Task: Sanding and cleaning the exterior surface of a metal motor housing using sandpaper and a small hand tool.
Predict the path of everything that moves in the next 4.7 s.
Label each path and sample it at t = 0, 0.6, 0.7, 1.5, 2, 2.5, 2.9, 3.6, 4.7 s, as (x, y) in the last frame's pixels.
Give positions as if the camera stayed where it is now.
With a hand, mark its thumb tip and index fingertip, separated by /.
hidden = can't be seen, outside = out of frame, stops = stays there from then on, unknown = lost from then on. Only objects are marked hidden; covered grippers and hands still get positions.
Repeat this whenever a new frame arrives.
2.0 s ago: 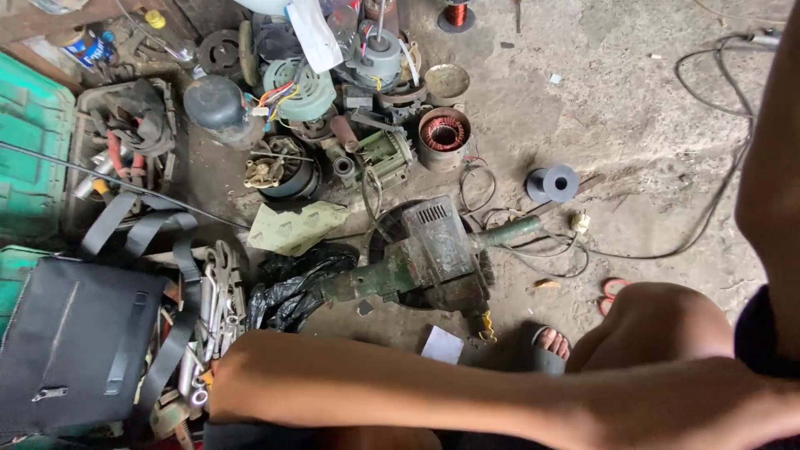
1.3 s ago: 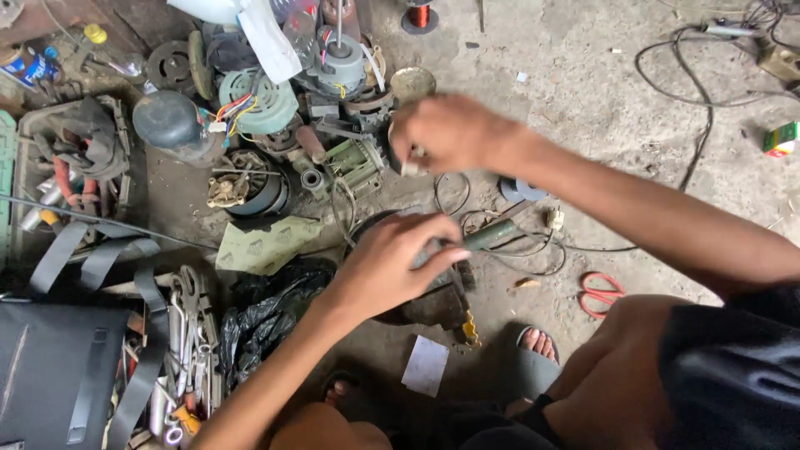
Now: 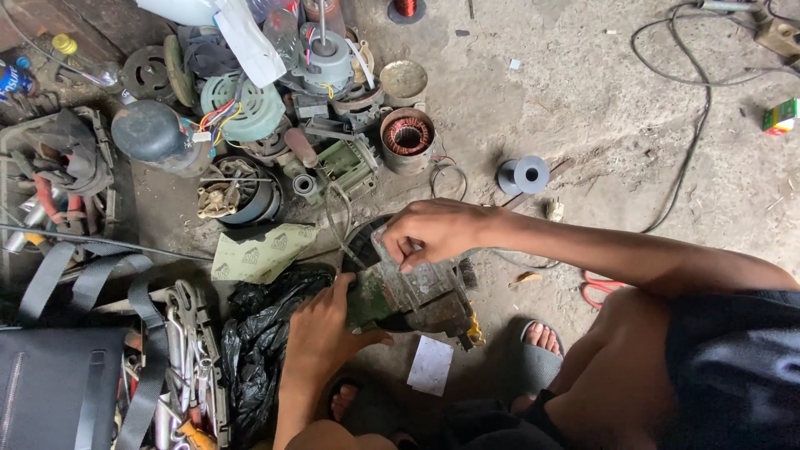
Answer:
green and grey electric drill with metal motor housing: (412, 283) (416, 286) (417, 289) (414, 278) (417, 274) (407, 291) (405, 298) (401, 293) (405, 288)
small folded piece of sandpaper: hidden hidden hidden hidden (397, 196) (387, 264) (386, 259) (383, 251) hidden
right hand: (406, 265)/(400, 255) (406, 267)/(402, 257) (406, 269)/(403, 259) outside (398, 194)/(396, 189) (386, 267)/(388, 253) (392, 276)/(399, 264) (393, 264)/(402, 261) (384, 266)/(390, 257)

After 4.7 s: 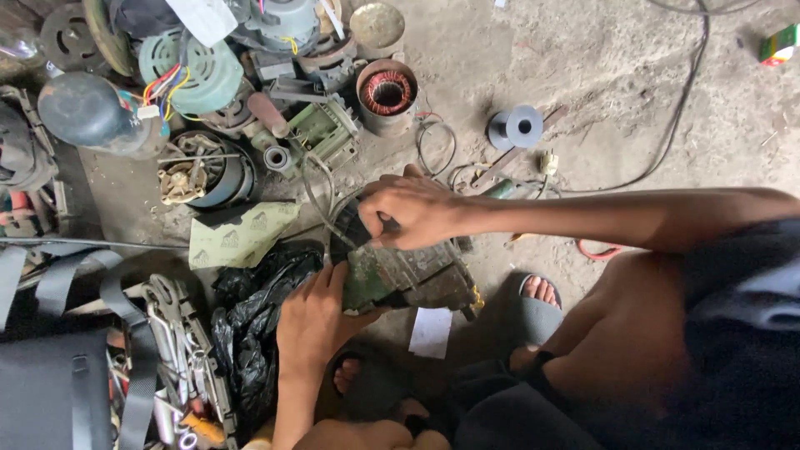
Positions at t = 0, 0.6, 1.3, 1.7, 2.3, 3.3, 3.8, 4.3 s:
left hand: (380, 309)/(341, 267) (382, 303)/(341, 261) (384, 304)/(346, 259) (385, 304)/(346, 258) (384, 310)/(347, 260) (387, 311)/(342, 272) (394, 298)/(338, 275) (385, 287)/(337, 272)
right hand: (377, 241)/(383, 231) (371, 224)/(372, 217) (367, 223)/(370, 218) (362, 213)/(366, 207) (366, 218)/(372, 211) (365, 218)/(371, 213) (370, 223)/(369, 215) (368, 224)/(370, 211)

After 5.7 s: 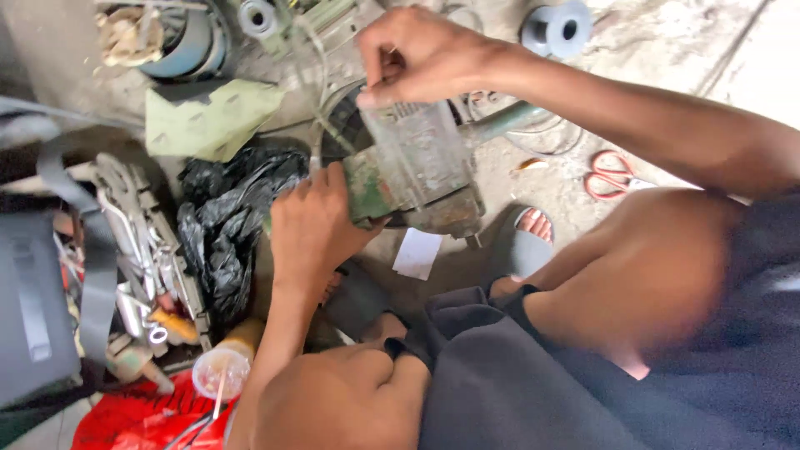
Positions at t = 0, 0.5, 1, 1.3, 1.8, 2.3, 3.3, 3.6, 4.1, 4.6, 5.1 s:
green and grey electric drill with metal motor housing: (411, 162) (412, 167) (412, 172) (406, 174) (403, 171) (407, 173) (410, 177) (403, 178) (403, 182) (406, 177) (409, 188)
small folded piece of sandpaper: (365, 100) (372, 120) (376, 135) (369, 125) (361, 118) hidden hidden hidden hidden hidden hidden
right hand: (375, 109)/(388, 97) (384, 116)/(391, 108) (391, 147)/(404, 131) (392, 134)/(403, 126) (380, 122)/(394, 114) (376, 136)/(385, 125) (402, 152)/(404, 152) (403, 154)/(397, 156) (394, 158)/(392, 159) (387, 178)/(386, 165) (382, 194)/(383, 175)

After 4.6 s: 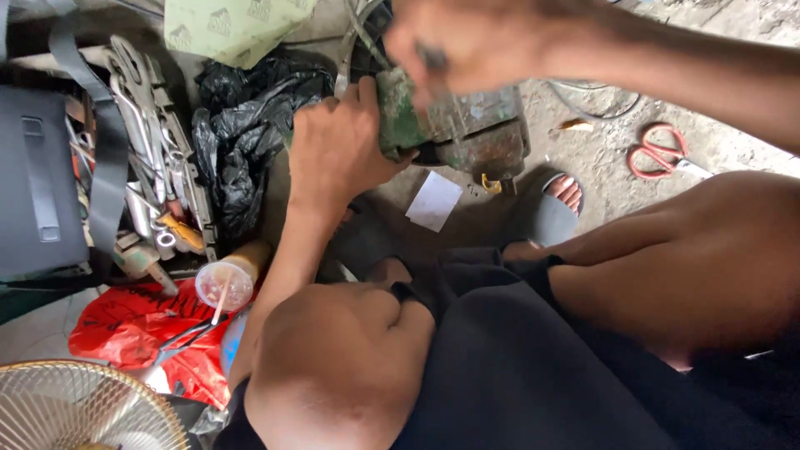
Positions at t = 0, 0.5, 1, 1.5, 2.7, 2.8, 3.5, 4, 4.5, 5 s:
left hand: (413, 142)/(362, 110) (410, 142)/(363, 112) (408, 144)/(359, 108) (411, 144)/(362, 106) (409, 157)/(362, 116) (400, 159)/(364, 114) (413, 157)/(364, 118) stops
right hand: (431, 109)/(434, 92) (423, 125)/(429, 103) (431, 111)/(435, 95) (440, 105)/(440, 95) (442, 108)/(446, 95) (448, 109)/(455, 94) (454, 88)/(466, 78) (452, 109)/(467, 93) (460, 118)/(477, 102) (452, 105)/(467, 94)

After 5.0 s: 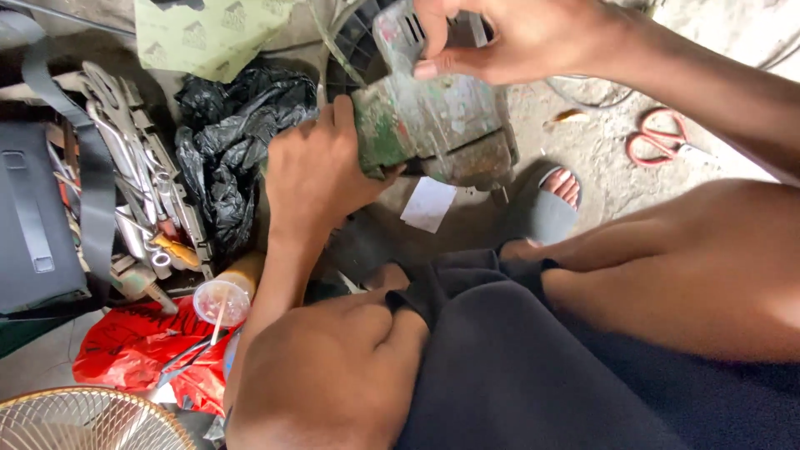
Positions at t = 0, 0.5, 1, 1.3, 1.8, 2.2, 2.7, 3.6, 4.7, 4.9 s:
green and grey electric drill with metal motor housing: (432, 109) (436, 104) (425, 117) (421, 118) (451, 82) (451, 82) (451, 82) (466, 60) (442, 98) (458, 95)
small folded piece of sandpaper: hidden hidden hidden hidden outside outside outside outside (459, 109) (482, 84)
left hand: (397, 149)/(340, 124) (396, 153)/(340, 119) (403, 155)/(348, 126) (407, 175)/(338, 111) (464, 187)/(434, 70) (436, 154)/(460, 46) (455, 160)/(477, 61) (453, 152)/(498, 58) (515, 163)/outside (522, 161)/outside
right hand: (430, 96)/(443, 84) (416, 66)/(427, 55) (418, 95)/(439, 80) (401, 75)/(427, 54) outside outside outside outside (457, 104)/(485, 87) (477, 49)/(498, 40)

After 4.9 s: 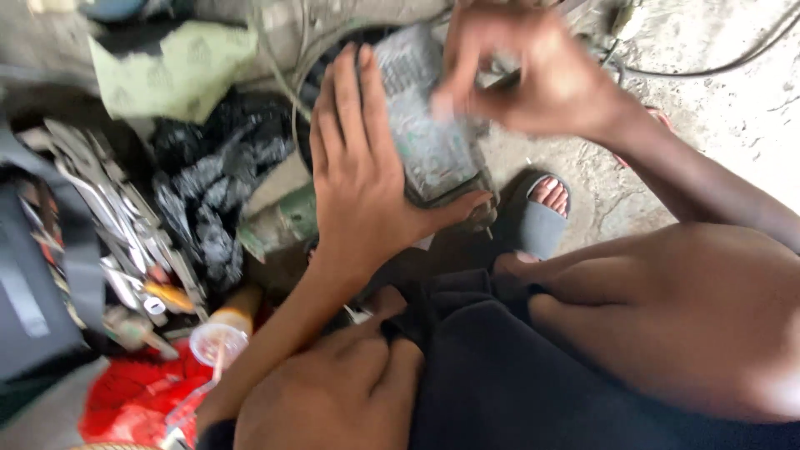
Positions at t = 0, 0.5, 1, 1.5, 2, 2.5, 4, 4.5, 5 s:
green and grey electric drill with metal motor housing: (425, 140) (451, 125) (433, 142) (448, 138) (456, 145) (455, 138) (414, 135) (415, 138) (435, 146)
small folded piece of sandpaper: (444, 138) (497, 62) (489, 110) hidden hidden hidden (442, 121) (430, 22) (485, 27)
left hand: (496, 201)/(368, 70) (504, 170)/(427, 44) (473, 174)/(406, 67) (491, 169)/(416, 55) (507, 171)/(429, 45) (496, 170)/(423, 51) (480, 157)/(344, 45) (481, 159)/(340, 53) (467, 185)/(444, 78)
right hand: (433, 104)/(450, 98) (488, 89)/(507, 66) (481, 129)/(494, 106) (481, 131)/(502, 108) (461, 127)/(492, 94) (457, 117)/(486, 92) (441, 125)/(446, 103) (587, 252)/(569, 236) (601, 346)/(559, 305)

